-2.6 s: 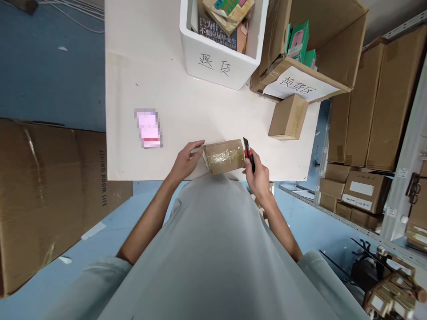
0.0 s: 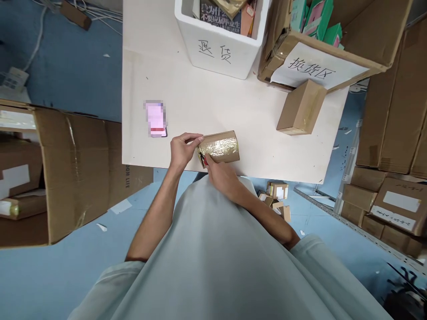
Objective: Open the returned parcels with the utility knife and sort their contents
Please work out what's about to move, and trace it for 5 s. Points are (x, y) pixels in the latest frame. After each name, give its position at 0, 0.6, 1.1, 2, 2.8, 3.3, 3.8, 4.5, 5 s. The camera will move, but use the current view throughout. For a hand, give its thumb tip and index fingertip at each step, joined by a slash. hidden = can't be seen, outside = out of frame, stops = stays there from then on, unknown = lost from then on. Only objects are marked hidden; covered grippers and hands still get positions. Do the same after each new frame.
taped brown cardboard parcel with white label: (219, 148) (222, 144) (220, 144) (219, 145) (207, 147) (221, 143) (232, 143) stops
red and black utility knife: (204, 161) (252, 154) (243, 154) (241, 163) (262, 156) stops
left hand: (204, 137)/(203, 137) (231, 147)/(236, 146) (232, 146)/(237, 147) (228, 148)/(233, 145) (191, 152)/(196, 141) (191, 145)/(195, 138) (205, 140)/(206, 142) (212, 155)/(202, 160) (242, 162)/(245, 154)
right hand: (211, 167)/(207, 154) (251, 162)/(252, 145) (244, 160)/(246, 144) (244, 176)/(244, 159) (241, 147)/(240, 144) (246, 142)/(244, 139) (248, 147)/(248, 135) (251, 131)/(252, 135) (250, 131)/(252, 139)

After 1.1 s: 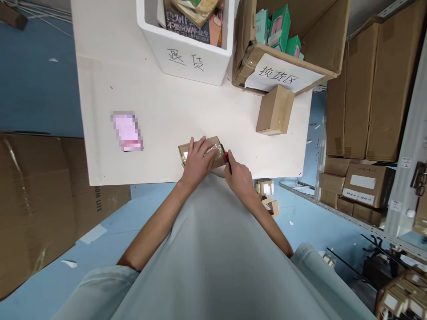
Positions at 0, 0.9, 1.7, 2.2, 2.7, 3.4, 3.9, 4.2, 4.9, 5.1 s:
taped brown cardboard parcel with white label: (204, 154) (202, 154) (189, 158) (204, 152) (215, 150) (215, 152) (215, 153) (213, 152) (220, 153) (219, 151)
red and black utility knife: (228, 160) (228, 169) (249, 160) stops
left hand: (216, 154)/(220, 153) (212, 155)/(217, 152) (173, 165)/(177, 152) (172, 157)/(176, 149) (187, 150)/(188, 151) (196, 164)/(186, 171) (227, 167)/(229, 159) (228, 164)/(231, 160) (206, 159)/(200, 144) (196, 153)/(192, 136)
right hand: (229, 165)/(229, 150) (230, 181)/(229, 164) (224, 152)/(223, 149) (229, 147)/(227, 144) (231, 151)/(230, 140) (232, 136)/(233, 139) (232, 136)/(234, 143) (231, 135)/(230, 141) (236, 135)/(236, 136) (234, 146)/(231, 147)

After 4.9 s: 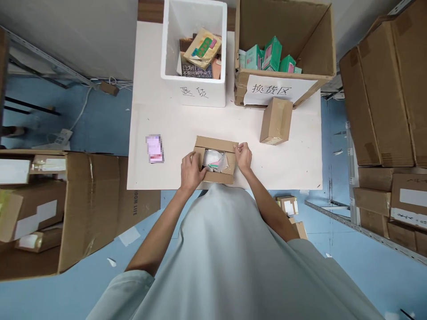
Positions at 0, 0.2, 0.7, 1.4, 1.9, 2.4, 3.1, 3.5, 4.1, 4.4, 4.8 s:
white packing paper sheet: (215, 160) (215, 160) (212, 161) (210, 160) (208, 120) (212, 128) (207, 134) stops
left hand: (207, 168)/(202, 154) (198, 162)/(195, 148) (207, 164)/(208, 155) (207, 161)/(213, 163) (204, 119)/(211, 117) (209, 128)/(212, 113) (195, 170)/(200, 165) (200, 175)/(200, 163) (213, 164)/(218, 164) (214, 167)/(220, 163) (215, 165)/(220, 162)
right hand: (236, 145)/(236, 147) (234, 156)/(232, 157) (223, 165)/(219, 159) (214, 163)/(213, 165) (214, 118)/(212, 118) (223, 130)/(220, 119) (226, 175)/(227, 171) (228, 178)/(230, 162) (221, 179)/(223, 167) stops

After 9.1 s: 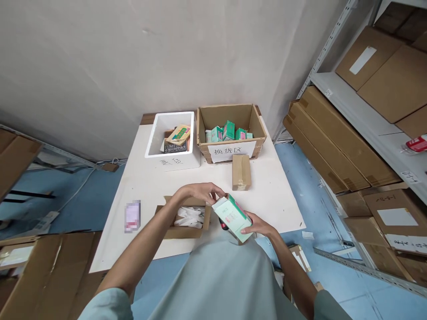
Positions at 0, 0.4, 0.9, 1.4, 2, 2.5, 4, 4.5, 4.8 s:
green and pink product box: (233, 218) (223, 221) (222, 224) (241, 213) (231, 225) stops
white cylindrical bottle: hidden hidden (217, 189) (210, 185) (226, 194) (222, 195) (226, 195) (226, 203) (227, 208)
left hand: (216, 207)/(225, 198) (215, 207)/(221, 200) (213, 195)/(216, 185) (202, 170)/(200, 166) (218, 177)/(213, 178) (219, 181)/(216, 174) (229, 191)/(218, 175) (224, 186)/(224, 183) (225, 190)/(223, 183)

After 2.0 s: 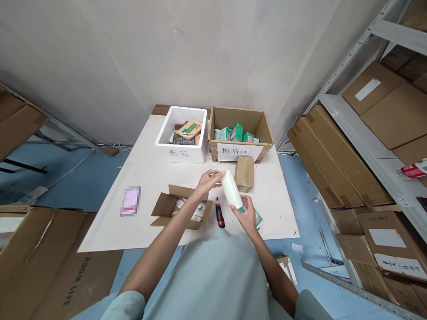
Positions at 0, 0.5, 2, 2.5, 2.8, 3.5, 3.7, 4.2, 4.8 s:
green and pink product box: (256, 218) (256, 218) (256, 218) (256, 218) (256, 218) (256, 218) (256, 218) (256, 218) (246, 206)
white cylindrical bottle: (232, 190) (227, 190) (231, 191) (230, 199) (230, 204) (231, 201) (230, 203) (231, 200) (219, 191)
left hand: (228, 172)/(221, 173) (228, 176)/(224, 169) (236, 187)/(226, 171) (232, 182)/(229, 180) (232, 186)/(229, 180) (230, 206)/(236, 186) (228, 209)/(234, 188) (229, 181)/(230, 181) (217, 181)/(208, 175)
right hand: (232, 204)/(239, 197) (235, 204)/(234, 195) (229, 203)/(236, 193) (235, 205)/(230, 204) (235, 210)/(230, 208) (232, 202)/(229, 187) (231, 203)/(228, 189) (236, 202)/(224, 204) (248, 222)/(253, 209)

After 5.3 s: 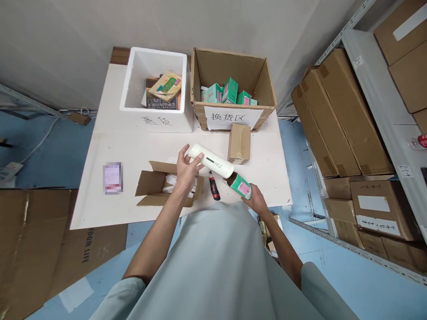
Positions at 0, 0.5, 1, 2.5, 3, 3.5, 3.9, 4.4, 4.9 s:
taped brown cardboard parcel with white label: (168, 185) (168, 185) (168, 185) (168, 185) (168, 185) (163, 196) (161, 200) stops
green and pink product box: (240, 186) (235, 185) (221, 181) (238, 76) (248, 95) stops
left hand: (204, 154)/(190, 144) (212, 170)/(200, 151) (213, 163)/(212, 156) (237, 95)/(232, 82) (145, 162)/(138, 158) (139, 192)/(141, 193) (141, 172)/(143, 168) (178, 169)/(184, 159) (173, 162)/(175, 164)
right hand: (244, 198)/(246, 185) (237, 196)/(241, 181) (223, 198)/(228, 178) (244, 85)/(246, 81) (205, 183)/(207, 179) unknown

